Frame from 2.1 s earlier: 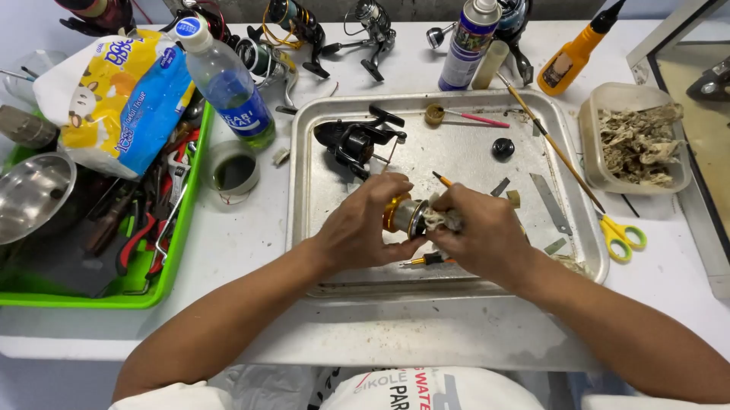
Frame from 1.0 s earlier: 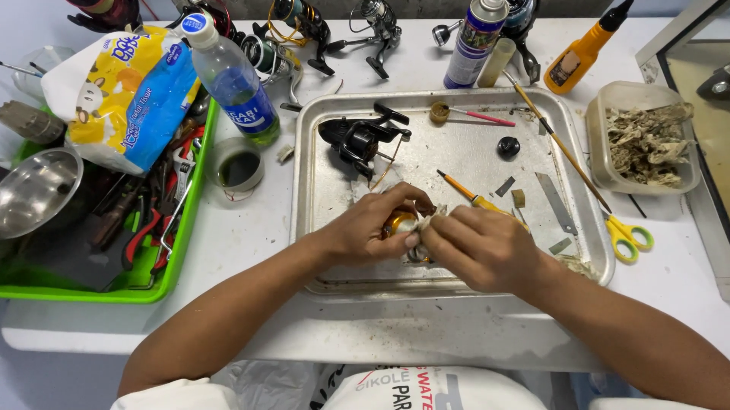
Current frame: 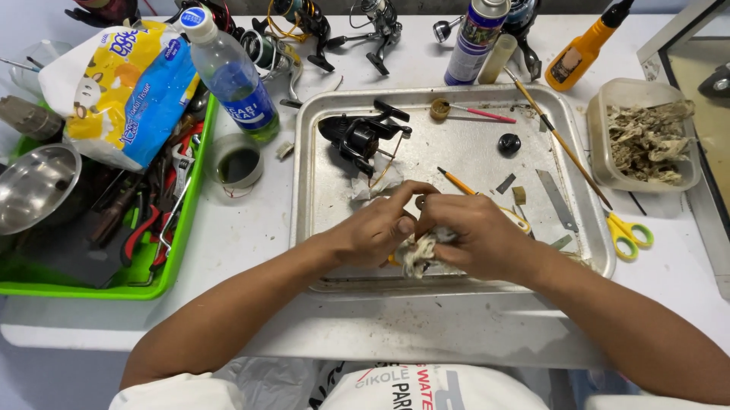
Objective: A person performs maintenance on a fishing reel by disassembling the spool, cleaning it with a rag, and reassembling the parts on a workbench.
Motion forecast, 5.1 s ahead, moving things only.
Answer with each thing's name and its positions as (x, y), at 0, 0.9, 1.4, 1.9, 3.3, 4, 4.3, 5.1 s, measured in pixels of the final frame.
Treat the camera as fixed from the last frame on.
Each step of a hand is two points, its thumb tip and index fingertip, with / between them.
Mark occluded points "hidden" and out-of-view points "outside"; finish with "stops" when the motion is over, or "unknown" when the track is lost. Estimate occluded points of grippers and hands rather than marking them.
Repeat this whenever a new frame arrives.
gold and silver reel spool: (406, 233) (417, 207) (413, 191) (396, 174) (411, 186) (389, 196) (400, 210) (410, 226)
dirty off-white cleaning rag: (419, 252) (458, 210) (438, 228) (463, 188) (450, 192) (447, 205) (444, 229) (449, 226)
left hand: (411, 217)/(431, 197) (429, 250)/(420, 157) (412, 200)/(404, 152) (416, 210)/(388, 144) (393, 209)/(404, 162) (357, 190)/(396, 165) (373, 203)/(409, 169) (392, 210)/(427, 191)
right hand: (414, 245)/(423, 236) (449, 182)/(439, 179) (452, 196)/(436, 177) (473, 168)/(468, 162) (432, 202)/(430, 207) (449, 191)/(446, 177) (433, 215)/(435, 200) (438, 218)/(438, 208)

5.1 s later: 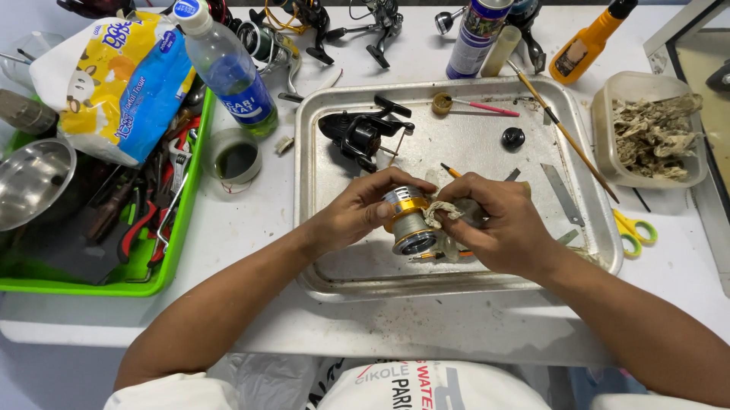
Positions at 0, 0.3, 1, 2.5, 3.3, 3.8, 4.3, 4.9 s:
gold and silver reel spool: (409, 221) (410, 225) (416, 229) (415, 205) (424, 223) (423, 220) (409, 215) (403, 220)
dirty off-white cleaning rag: (449, 221) (449, 225) (451, 235) (445, 182) (460, 219) (458, 211) (445, 221) (442, 223)
left hand: (391, 204)/(428, 184) (399, 213)/(431, 192) (403, 227)/(438, 193) (399, 203)/(405, 152) (412, 226)/(417, 171) (408, 225)/(415, 163) (403, 212)/(419, 147) (397, 205)/(427, 149)
right hand: (438, 212)/(438, 202) (436, 216)/(434, 207) (447, 224)/(441, 214) (454, 187)/(433, 177) (439, 212)/(438, 190) (436, 211)/(434, 178) (424, 210)/(419, 190) (424, 216)/(423, 204)

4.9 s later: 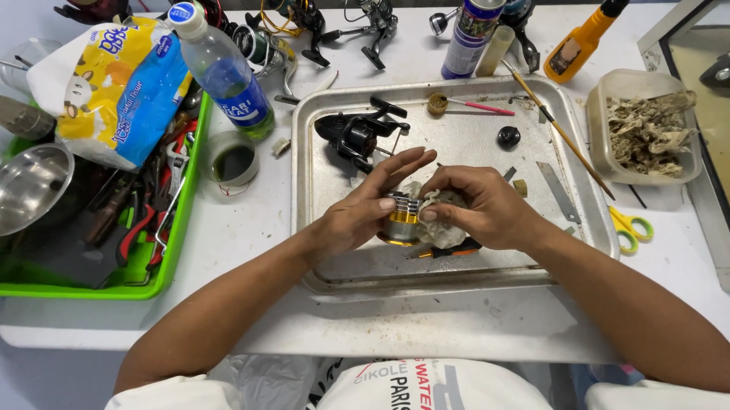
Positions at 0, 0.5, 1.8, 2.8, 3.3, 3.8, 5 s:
gold and silver reel spool: (400, 219) (402, 216) (391, 193) (397, 206) (399, 208) stops
dirty off-white cleaning rag: (440, 221) (441, 219) (458, 206) (435, 209) (436, 209) (431, 205) (433, 214)
left hand: (394, 204)/(424, 148) (398, 187)/(420, 157) (373, 162)/(407, 162) (383, 185)/(410, 158) (376, 174)/(413, 167) (398, 182)/(418, 176) (398, 199)/(413, 186)
right hand: (422, 215)/(421, 203) (421, 214)/(426, 201) (436, 185)/(446, 176) (421, 208)/(423, 196) (422, 207)/(421, 195) (421, 206)/(422, 195) (418, 214)/(423, 207)

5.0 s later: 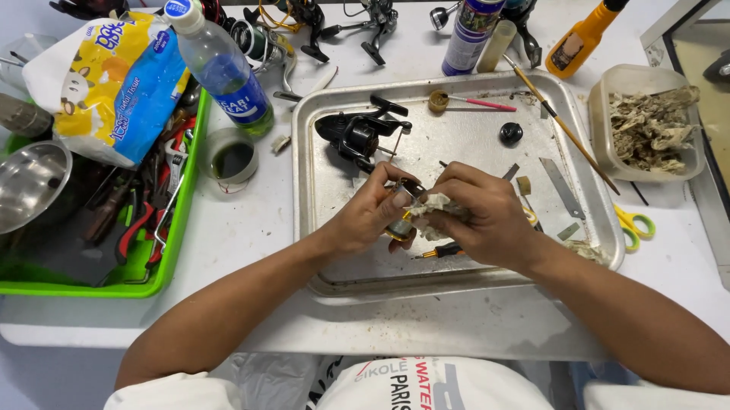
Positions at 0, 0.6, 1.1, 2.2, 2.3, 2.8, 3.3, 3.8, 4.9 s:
gold and silver reel spool: (403, 211) (402, 206) (397, 200) (398, 198) (402, 202) (405, 211) (408, 214) (400, 208) (399, 180)
dirty off-white cleaning rag: (433, 213) (437, 215) (426, 218) (436, 215) (441, 215) (440, 228) (446, 231) (439, 229) (483, 194)
left hand: (399, 198)/(413, 185) (391, 178)/(424, 183) (382, 164)/(420, 175) (379, 163)/(415, 163) (383, 166)/(418, 165) (393, 181)/(416, 155) (396, 186)/(417, 154) (382, 175)/(412, 149) (372, 161)/(409, 144)
right hand: (419, 213)/(424, 206) (423, 208)/(423, 196) (414, 208)/(414, 192) (430, 199)/(427, 188) (430, 201)/(434, 191) (429, 196)/(429, 203) (428, 208)/(433, 215) (420, 214)/(422, 204) (477, 153)/(474, 146)

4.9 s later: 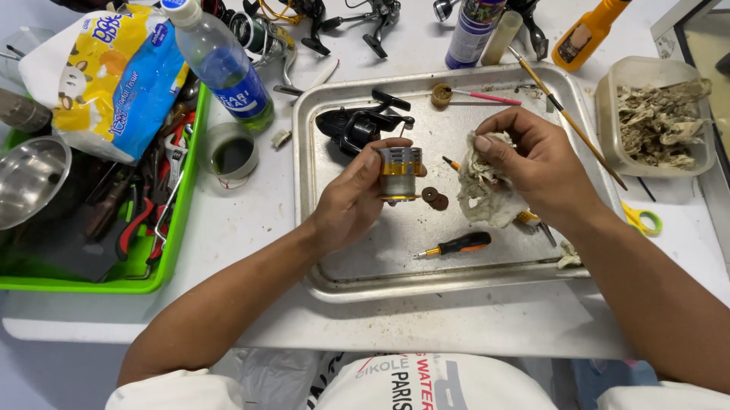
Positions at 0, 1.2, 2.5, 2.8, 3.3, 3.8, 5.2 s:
gold and silver reel spool: (400, 174) (439, 167) (473, 110) (465, 120) (476, 113) stops
dirty off-white cleaning rag: (486, 188) (457, 231) (457, 231) (457, 231) (448, 239) (532, 219) (492, 220)
black spinning reel body with gold bail: (358, 128) (358, 128) (367, 135) (355, 118) (350, 136) (390, 187) (391, 229)
left hand: (373, 154)/(411, 137) (421, 217)/(417, 142) (349, 157)/(374, 114) (343, 139)/(350, 89) (346, 125)/(347, 104) (385, 195)/(400, 153) (373, 222)/(423, 199)
right hand: (481, 147)/(477, 139) (459, 197)/(454, 145) (457, 110)/(467, 82) (449, 129)/(459, 117) (465, 248)/(457, 238) (520, 206)/(532, 194) (450, 247)/(461, 215)

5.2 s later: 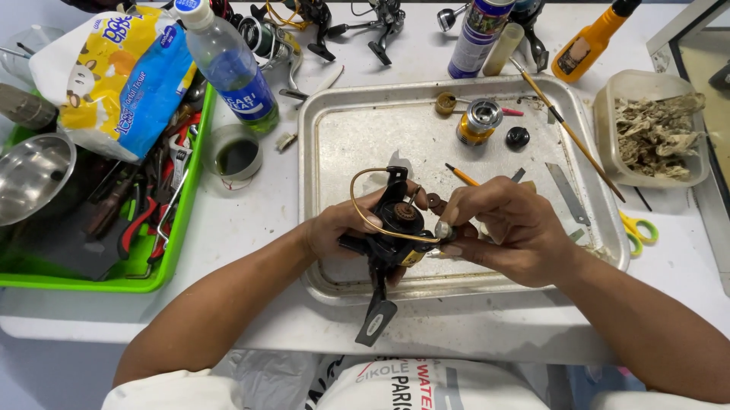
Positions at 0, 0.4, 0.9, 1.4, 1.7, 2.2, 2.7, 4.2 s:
black spinning reel body with gold bail: (394, 233) (395, 234) (400, 231) (419, 262) (412, 266) (391, 186) (412, 207) (427, 215)
left hand: (376, 226)/(425, 205) (377, 226)/(424, 203) (395, 241)/(430, 204) (401, 254)/(452, 212) (412, 258)/(461, 226) (413, 240)/(375, 123) (434, 228)/(404, 155) (434, 219)/(431, 167)
right hand: (451, 253)/(463, 222) (451, 249)/(462, 223) (441, 233)/(435, 218) (431, 224)/(434, 223) (426, 226)/(427, 223) (468, 144)/(447, 152) (456, 191)/(455, 161) (422, 215)/(436, 196)

